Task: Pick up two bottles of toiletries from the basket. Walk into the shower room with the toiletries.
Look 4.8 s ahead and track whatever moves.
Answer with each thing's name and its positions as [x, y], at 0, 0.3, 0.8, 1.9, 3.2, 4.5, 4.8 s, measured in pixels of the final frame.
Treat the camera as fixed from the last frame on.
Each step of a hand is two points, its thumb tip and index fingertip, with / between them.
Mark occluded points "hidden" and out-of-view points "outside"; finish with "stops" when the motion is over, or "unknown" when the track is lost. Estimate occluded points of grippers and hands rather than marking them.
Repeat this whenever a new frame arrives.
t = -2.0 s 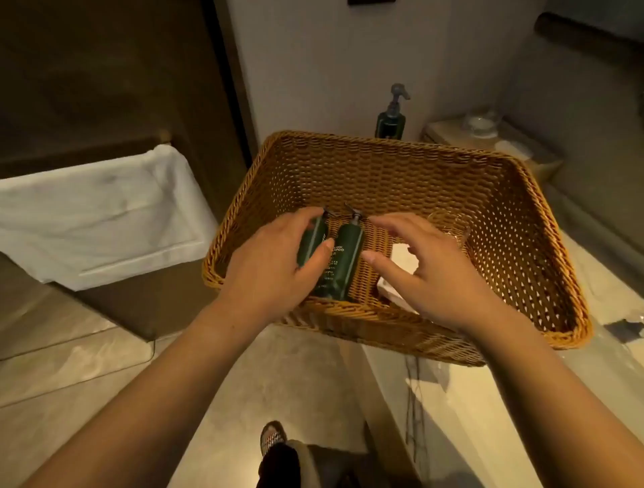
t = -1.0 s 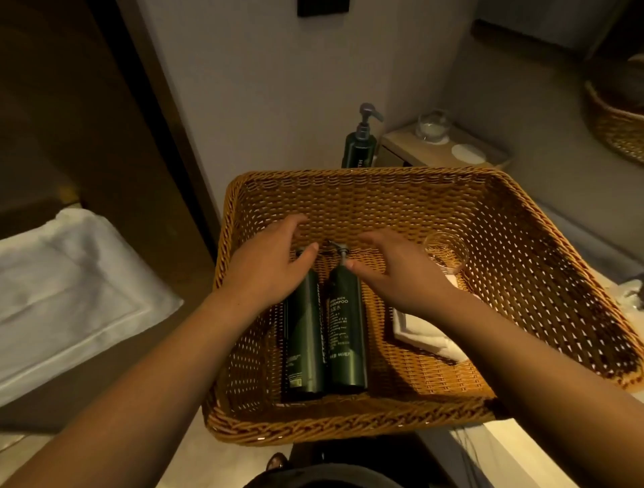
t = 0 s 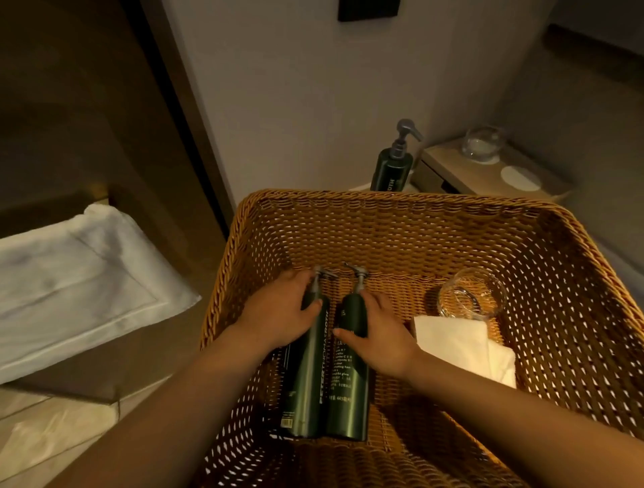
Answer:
green body cleanser pump bottle: [307, 360] [308, 359] [309, 360] [311, 364] [330, 326] hidden hidden
green shampoo pump bottle: [350, 360] [364, 358] [365, 354] [368, 356] [375, 317] hidden hidden
left hand: [323, 297]/[322, 265] [325, 287]/[324, 258] [333, 310]/[324, 280] [336, 326]/[320, 280] [341, 279]/[323, 225] unknown
right hand: [333, 329]/[354, 284] [344, 334]/[358, 281] [346, 332]/[358, 279] [341, 344]/[357, 279] [351, 304]/[365, 223] unknown

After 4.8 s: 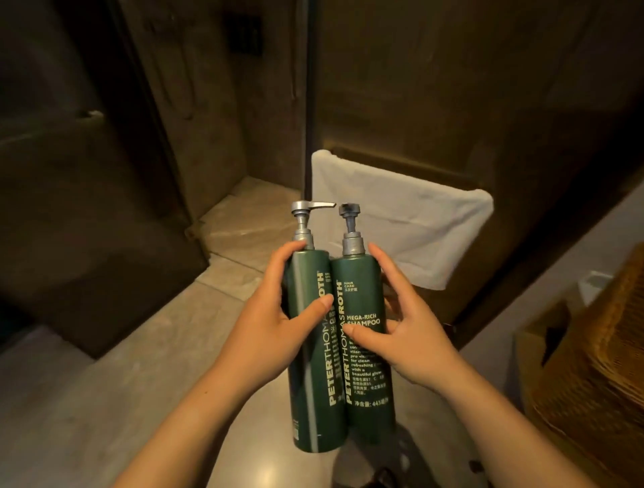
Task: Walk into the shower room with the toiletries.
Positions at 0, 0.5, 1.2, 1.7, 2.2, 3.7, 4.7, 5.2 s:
green body cleanser pump bottle: [315, 340] [216, 330] [244, 200] [195, 154] [184, 127] [230, 69] [215, 57] [183, 30]
green shampoo pump bottle: [363, 338] [261, 312] [275, 194] [222, 146] [202, 115] [244, 62] [221, 51] [189, 28]
left hand: [332, 301]/[311, 240] [230, 300]/[199, 256] [252, 189]/[234, 162] [203, 146]/[187, 123] [192, 121]/[181, 103] [235, 65]/[229, 53] [211, 52]/[196, 41] [178, 23]/[161, 7]
right hand: [345, 329]/[370, 244] [246, 309]/[248, 243] [267, 194]/[272, 159] [217, 150]/[221, 116] [198, 119]/[200, 91] [241, 64]/[244, 46] [218, 54]/[205, 37] [186, 30]/[171, 6]

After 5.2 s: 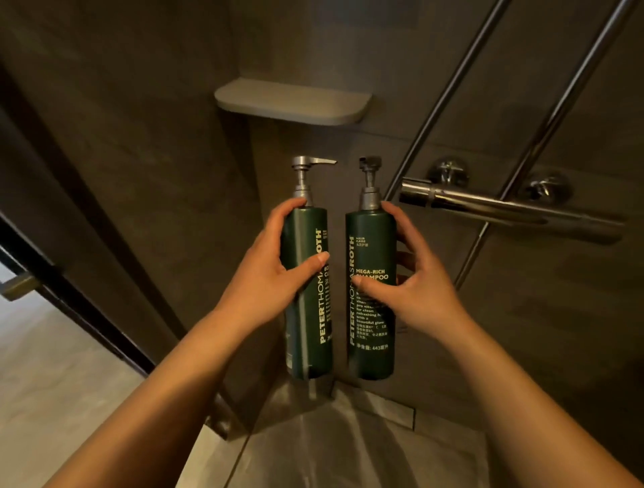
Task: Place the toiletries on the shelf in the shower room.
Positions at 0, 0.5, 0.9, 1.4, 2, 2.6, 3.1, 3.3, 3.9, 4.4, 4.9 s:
green body cleanser pump bottle: [308, 284] [264, 174] [278, 100] [303, 16] outside outside outside outside outside outside outside
green shampoo pump bottle: [370, 285] [324, 170] [342, 94] [363, 5] outside outside outside outside outside outside [304, 0]
left hand: [328, 256]/[310, 196] [285, 146]/[262, 72] [294, 63]/outside outside outside outside outside outside [276, 24]/outside [265, 27]/outside [266, 50]/outside
right hand: [351, 281]/[383, 201] [308, 166]/[339, 68] [327, 88]/outside outside outside outside outside outside [294, 41]/outside [289, 52]/outside [288, 62]/outside

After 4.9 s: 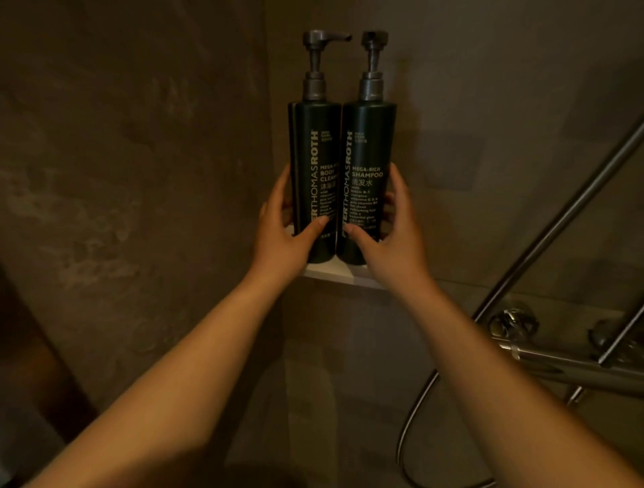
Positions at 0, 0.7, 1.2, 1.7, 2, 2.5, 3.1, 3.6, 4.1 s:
green body cleanser pump bottle: [315, 173] [317, 172] [309, 170] [310, 168] [308, 166] [303, 167] [299, 165] stops
green shampoo pump bottle: [365, 174] [369, 173] [362, 172] [357, 171] [356, 167] [350, 167] [344, 166] stops
left hand: [324, 217]/[290, 161] [324, 227]/[288, 165] [317, 221]/[282, 165] [322, 225]/[285, 167] [319, 220]/[284, 165] [314, 219]/[279, 165] [309, 215]/[274, 168] [307, 215]/[275, 170] [310, 216]/[276, 174]
right hand: [346, 226]/[391, 163] [350, 232]/[396, 166] [347, 232]/[393, 170] [342, 232]/[391, 165] [340, 229]/[383, 162] [333, 223]/[377, 161] [333, 224]/[370, 163] [328, 222]/[367, 160] [350, 213]/[373, 174]

